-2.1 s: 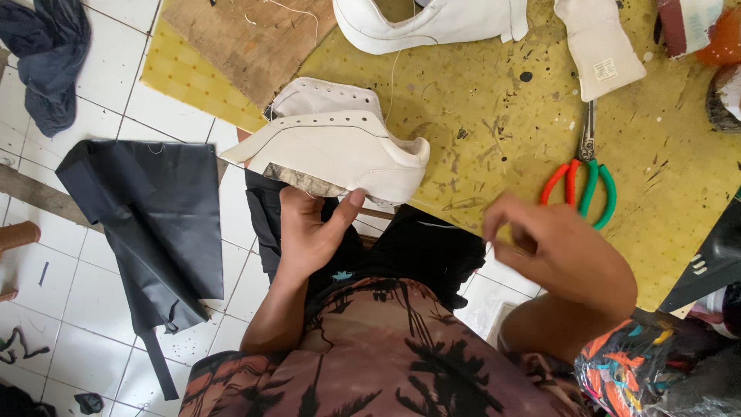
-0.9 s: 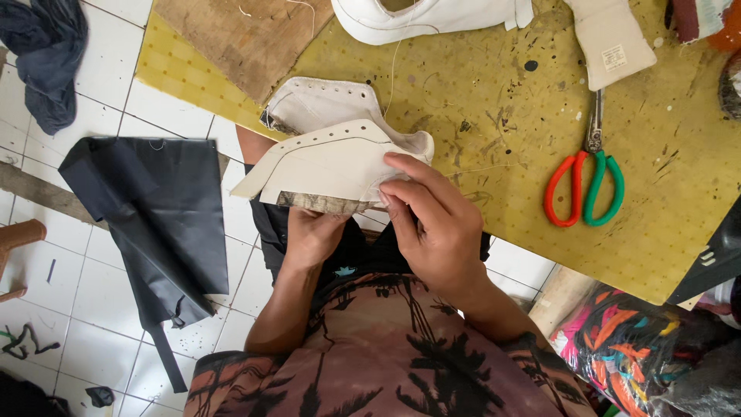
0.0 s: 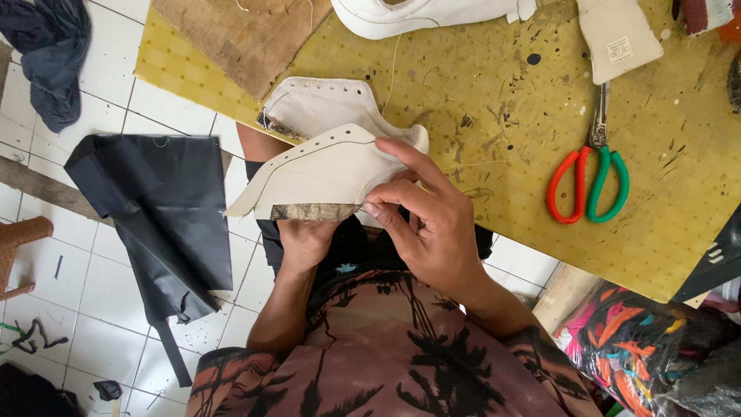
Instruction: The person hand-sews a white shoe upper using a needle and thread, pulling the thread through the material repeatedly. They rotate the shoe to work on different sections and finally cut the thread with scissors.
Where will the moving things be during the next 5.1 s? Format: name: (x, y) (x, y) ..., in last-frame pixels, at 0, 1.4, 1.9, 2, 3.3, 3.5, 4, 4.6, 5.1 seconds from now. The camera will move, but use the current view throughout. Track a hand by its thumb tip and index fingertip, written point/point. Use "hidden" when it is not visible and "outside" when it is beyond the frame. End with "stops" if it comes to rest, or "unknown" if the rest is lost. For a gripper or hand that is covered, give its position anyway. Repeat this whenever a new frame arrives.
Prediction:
white shoe upper: (330, 164) (326, 149) (328, 149) (328, 149) (342, 163) (343, 168) (335, 150) (337, 155) (345, 137)
needle with white thread: (364, 206) (349, 187) (350, 186) (350, 186) (382, 192) hidden hidden hidden hidden
left hand: (315, 207)/(318, 179) (353, 197)/(347, 190) (353, 196)/(347, 189) (354, 196)/(346, 188) (381, 208)/(346, 180) (383, 205)/(357, 181) (342, 205)/(373, 218) (369, 199)/(365, 156) (322, 176)/(332, 156)
right hand: (371, 204)/(371, 209) (374, 211)/(358, 190) (379, 210)/(359, 190) (380, 210)/(358, 190) (396, 204)/(380, 198) (392, 202)/(379, 207) (390, 204)/(393, 201) (394, 206)/(399, 206) (398, 186)/(404, 189)

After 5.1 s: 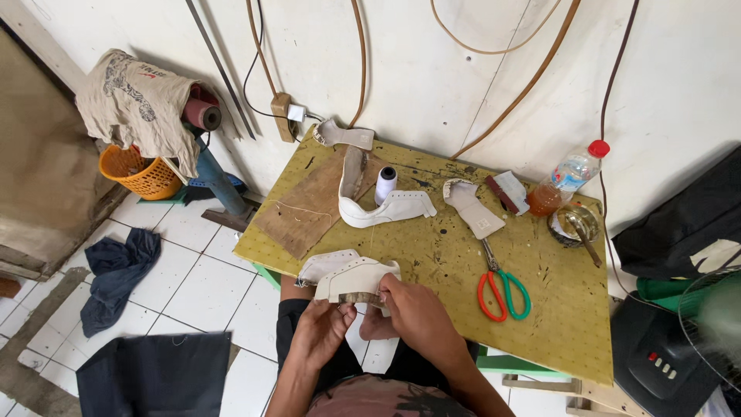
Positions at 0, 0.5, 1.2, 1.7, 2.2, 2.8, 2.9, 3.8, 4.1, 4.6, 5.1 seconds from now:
needle with white thread: hidden hidden hidden hidden hidden (374, 282) (377, 286) (381, 279) (377, 283) (448, 290) (415, 286)
left hand: (337, 307)/(344, 296) (367, 298)/(370, 285) (365, 302)/(360, 316) (368, 301)/(364, 284) (388, 297)/(376, 277) (373, 291)/(373, 280) (369, 290)/(373, 284) (376, 275)/(375, 274) (371, 273)/(375, 282) (365, 277)/(369, 280) (352, 300)/(343, 285)
right hand: (384, 299)/(389, 303) (381, 294)/(386, 300) (386, 290)/(389, 299) (391, 285)/(388, 291) (392, 280)/(382, 284) (386, 288)/(386, 295) (381, 291)/(382, 297) (390, 280)/(381, 278) (387, 292)/(385, 288) (458, 306)/(453, 293) (396, 308)/(401, 298)

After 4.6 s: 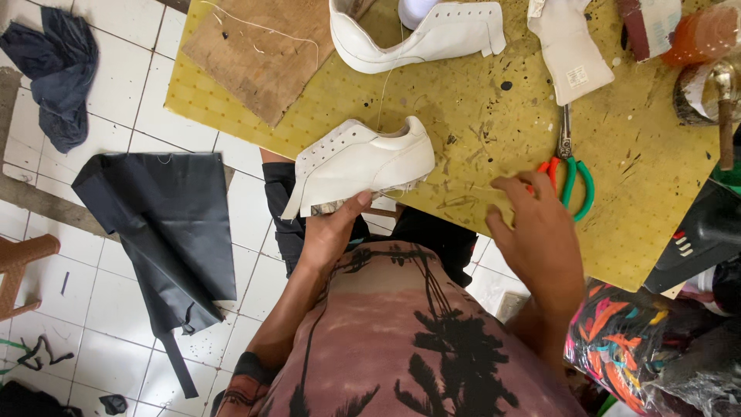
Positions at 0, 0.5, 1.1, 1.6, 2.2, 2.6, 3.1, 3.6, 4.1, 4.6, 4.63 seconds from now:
white shoe upper: (359, 164) (347, 154) (345, 159) stops
needle with white thread: (486, 188) (442, 189) (376, 191) (370, 200) (363, 203) (363, 196) (364, 188) (356, 190) stops
left hand: (368, 183)/(373, 171) (348, 191)/(335, 163) (352, 191)/(349, 183) (344, 192)/(342, 198) (350, 187)/(348, 211) (344, 196)/(343, 232) (339, 190)/(339, 218) (351, 194)/(349, 219) (356, 189)/(351, 221) (355, 190)/(347, 226) (354, 190)/(347, 226)
right hand: (496, 213)/(493, 192) (409, 219)/(418, 201) (382, 191)/(377, 178) (378, 200)/(376, 205) (370, 199)/(367, 205) (390, 199)/(379, 178) (387, 210)/(364, 189) (368, 199)/(350, 197) stops

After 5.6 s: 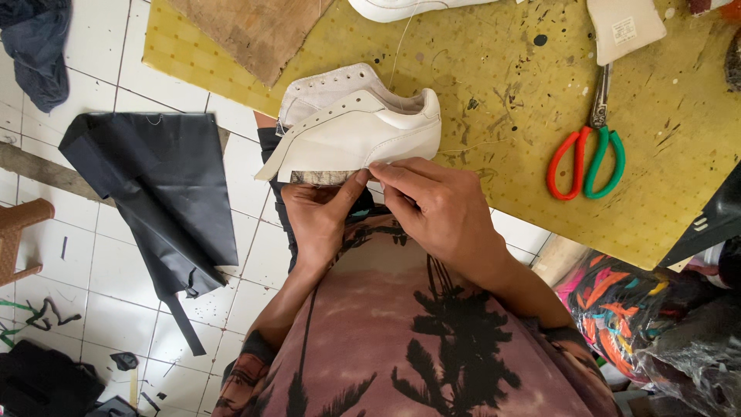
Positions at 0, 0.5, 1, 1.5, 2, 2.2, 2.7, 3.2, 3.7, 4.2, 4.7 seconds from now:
needle with white thread: (369, 168) hidden hidden hidden hidden hidden hidden (386, 177) (393, 193) (380, 187) (396, 182)
left hand: (367, 171)/(358, 197) (373, 179)/(349, 157) (358, 175)/(359, 186) (329, 178)/(329, 149) (379, 178)/(384, 182) (373, 174)/(378, 199) (352, 174)/(351, 147) (394, 182)/(386, 159) (396, 172)/(386, 188) (394, 177)/(386, 177) (390, 186)/(375, 165)
right hand: (387, 180)/(366, 177) (389, 181)/(388, 194) (391, 166)/(394, 179) (405, 178)/(407, 183) (405, 185)/(405, 186) (402, 179)/(399, 184) (399, 177)/(392, 184) (400, 190)/(397, 197) (404, 200)/(397, 211) (390, 231)/(375, 212) (409, 186)/(405, 140)

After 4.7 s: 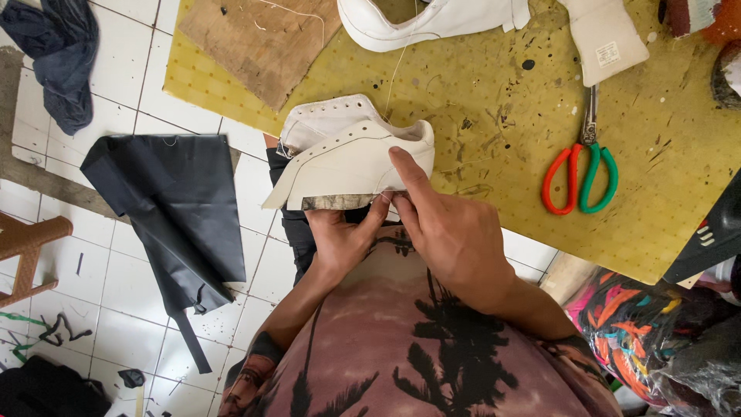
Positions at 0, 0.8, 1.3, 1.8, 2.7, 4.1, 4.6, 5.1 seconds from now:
white shoe upper: (350, 158) (346, 154) (354, 150) (343, 151) (346, 150) (341, 146) stops
needle with white thread: (390, 195) (381, 192) (547, 114) (372, 189) (374, 192) (375, 193) (393, 189) (359, 185)
left hand: (386, 199)/(372, 179) (371, 199)/(375, 198) (368, 195)/(368, 178) (335, 198)/(332, 167) (360, 189)/(365, 207) (325, 171)/(321, 213) (341, 175)/(317, 215) (329, 172)/(340, 208)
right hand: (403, 199)/(397, 156) (392, 199)/(389, 152) (557, 120)/(568, 94) (381, 191)/(382, 162) (386, 191)/(382, 197) (413, 185)/(398, 175) (415, 208)/(404, 171) (375, 197)/(353, 188)

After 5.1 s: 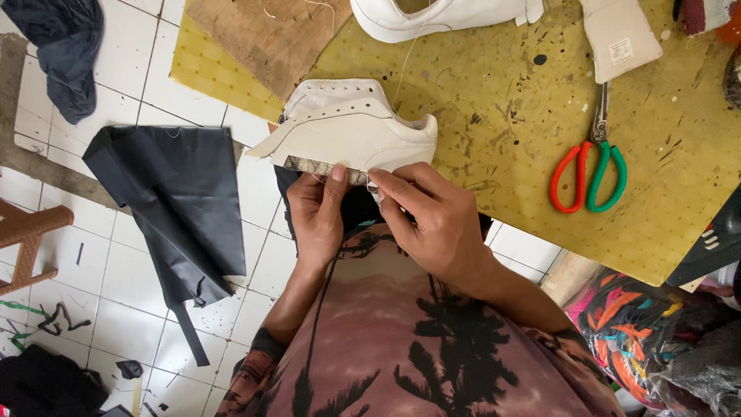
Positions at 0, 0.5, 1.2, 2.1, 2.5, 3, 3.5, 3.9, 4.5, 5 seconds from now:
white shoe upper: (351, 133) (351, 134) (352, 133) (352, 133) (353, 133) (352, 135) (355, 136) (364, 142) (369, 135) (371, 147)
needle with white thread: (369, 178) (388, 175) (368, 173) (366, 173) (368, 174) (367, 176) (370, 177) (392, 183) (409, 175) (405, 175)
left hand: (338, 165)/(348, 201) (357, 177)/(354, 176) (365, 176)/(358, 191) (363, 182)/(357, 173) (365, 184)/(357, 170) (369, 181)/(361, 184) (367, 187)/(357, 175) (387, 189)/(377, 216) (381, 182)/(370, 206) (382, 175)/(386, 157)
right hand: (385, 190)/(364, 181) (412, 188)/(394, 184) (386, 182)/(368, 179) (384, 183)/(368, 181) (386, 185)/(368, 181) (388, 188)/(371, 188) (392, 189)/(371, 189) (406, 194)/(390, 194) (421, 181)/(416, 184) (422, 186)/(414, 191)

